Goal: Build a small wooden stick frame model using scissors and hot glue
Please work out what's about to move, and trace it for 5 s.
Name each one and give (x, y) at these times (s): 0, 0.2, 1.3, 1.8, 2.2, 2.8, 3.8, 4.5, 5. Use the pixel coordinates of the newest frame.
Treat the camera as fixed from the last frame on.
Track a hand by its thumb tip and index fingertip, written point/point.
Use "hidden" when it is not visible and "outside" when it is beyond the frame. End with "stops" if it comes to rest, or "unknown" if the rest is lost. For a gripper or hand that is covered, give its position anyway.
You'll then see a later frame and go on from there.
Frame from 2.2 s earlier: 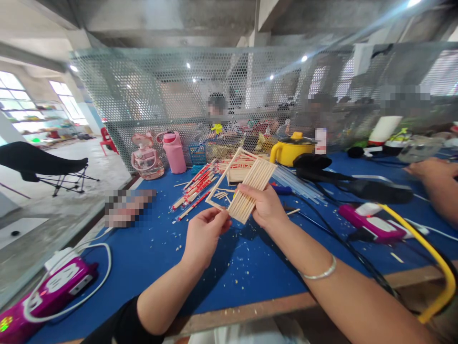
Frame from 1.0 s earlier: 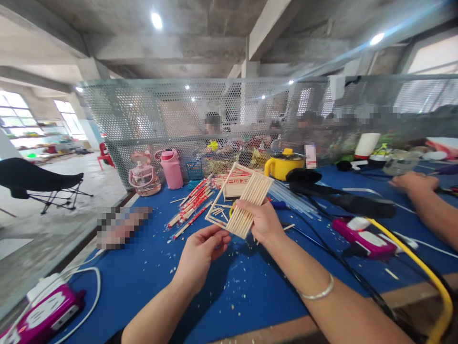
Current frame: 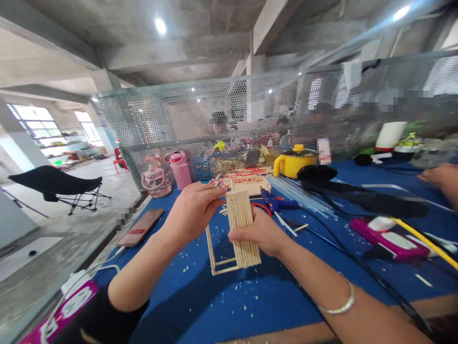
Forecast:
wooden stick frame model with slatted panel: (233, 232) (233, 232) (229, 236) (226, 231) (225, 237) (220, 238) (219, 235) (229, 219) (226, 232)
left hand: (223, 198)/(228, 192) (222, 198)/(228, 194) (217, 200)/(224, 197) (211, 209)/(207, 199) (216, 218)/(201, 193) (215, 218)/(202, 194) (219, 215)/(224, 212) (180, 204)/(185, 197) (195, 207)/(195, 201)
right hand: (229, 235)/(234, 217) (229, 237)/(233, 218) (224, 240)/(230, 221) (225, 235)/(231, 219) (223, 240)/(223, 219) (221, 240)/(225, 219) (232, 224)/(223, 209) (245, 204)/(243, 198) (236, 214)/(232, 211)

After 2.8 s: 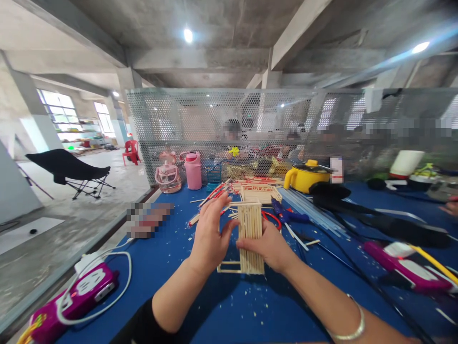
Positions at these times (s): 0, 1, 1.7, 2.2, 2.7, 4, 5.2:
wooden stick frame model with slatted panel: (243, 239) (240, 236) (249, 222) (243, 235) (240, 248) (240, 248) (239, 220)
left hand: (234, 219)/(228, 194) (237, 217)/(240, 216) (197, 201)/(202, 196) (211, 207)/(209, 201) (231, 217)/(228, 204) (248, 234)/(240, 207) (224, 219)/(215, 197)
right hand: (237, 242)/(240, 222) (249, 228)/(240, 212) (262, 210)/(259, 204) (252, 219)/(247, 216) (250, 215)/(245, 219) (246, 240)/(251, 242) (242, 229)/(241, 223)

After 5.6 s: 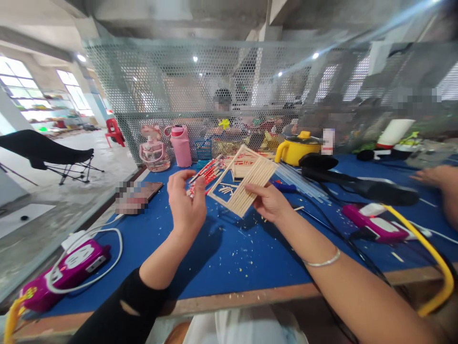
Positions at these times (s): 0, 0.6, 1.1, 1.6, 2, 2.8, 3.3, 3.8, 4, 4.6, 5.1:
wooden stick frame model with slatted panel: (242, 181) (248, 175) (251, 172) (241, 176) (248, 174) (235, 184) (236, 187) (233, 190) (231, 192) (234, 188) (246, 177)
left hand: (203, 179)/(200, 176) (231, 191)/(230, 195) (226, 187)/(230, 195) (223, 190)/(223, 195) (191, 174)/(191, 177) (216, 186)/(210, 191) (217, 188)/(217, 183) (181, 171)/(185, 179) (192, 176)/(186, 169) (200, 179)/(195, 173) (216, 183)/(209, 187)
right hand: (243, 186)/(245, 179) (248, 180)/(250, 175) (249, 179)/(252, 173) (245, 185)/(245, 172) (249, 179)/(252, 170) (238, 189)/(239, 181) (237, 190)/(237, 181) (237, 189)/(237, 185) (236, 190)/(236, 187) (233, 196)/(234, 187) (254, 178)/(251, 174)

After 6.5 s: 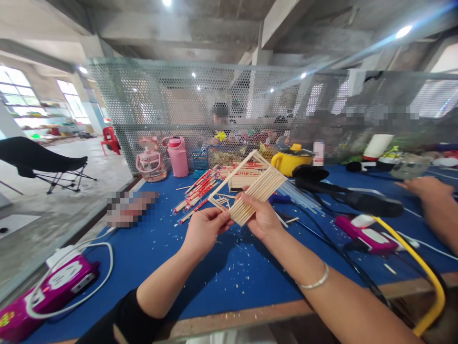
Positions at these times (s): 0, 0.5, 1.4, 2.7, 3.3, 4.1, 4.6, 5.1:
wooden stick frame model with slatted panel: (247, 187) (251, 186) (247, 188) (199, 244) (213, 243) (217, 248) stops
short wooden stick: (292, 221) (292, 221) (292, 221) (290, 221) (250, 259) (221, 256) (219, 261) (218, 261)
left hand: (235, 210)/(233, 215) (234, 215)/(236, 214) (232, 219)/(231, 217) (205, 211)/(201, 221) (202, 211)/(199, 222) (215, 235)/(210, 230) (215, 242)/(214, 236) (214, 242)/(213, 237)
right hand: (243, 194)/(246, 190) (241, 195)/(245, 192) (256, 191)/(249, 189) (296, 222)/(290, 221) (254, 259)/(254, 262) (226, 249)/(226, 257) (223, 255)/(223, 265) (221, 255)/(222, 265)

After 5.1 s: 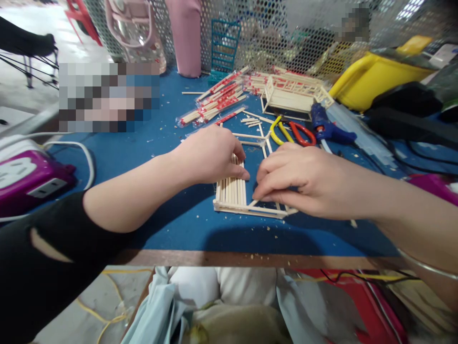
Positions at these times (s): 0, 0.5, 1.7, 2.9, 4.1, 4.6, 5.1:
wooden stick frame model with slatted panel: (247, 183) (248, 176) (226, 159) (323, 122) (265, 150) stops
short wooden stick: (257, 200) (291, 162) (358, 164) stops
left hand: (243, 172)/(241, 167) (250, 149)/(239, 144) (276, 140)/(273, 158) (238, 94)/(220, 110) (255, 68)/(247, 84) unknown
right hand: (263, 193)/(258, 205) (307, 158)/(298, 162) (277, 100)/(254, 144) (386, 72)/(344, 81) (328, 103)/(310, 130) unknown

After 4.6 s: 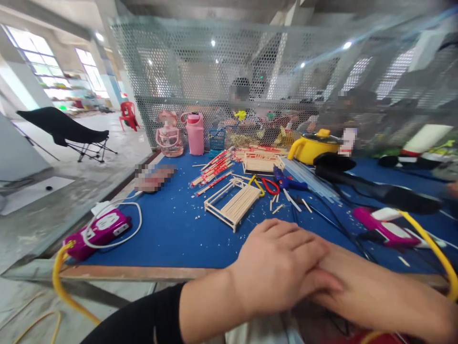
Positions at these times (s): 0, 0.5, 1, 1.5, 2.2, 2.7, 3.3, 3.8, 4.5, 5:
wooden stick frame model with slatted panel: (233, 203) (233, 203) (235, 201) (241, 184) (238, 186) (239, 187) (239, 188) (241, 190) (238, 188) (235, 199)
left hand: (369, 306)/(339, 258) (330, 259)/(310, 229) (223, 203)/(217, 219) (221, 182)/(220, 187) (219, 182)/(215, 189) (219, 184)/(215, 189) (219, 185)/(215, 190) (221, 186)/(217, 191) (219, 184)/(215, 190) (214, 190)/(216, 199)

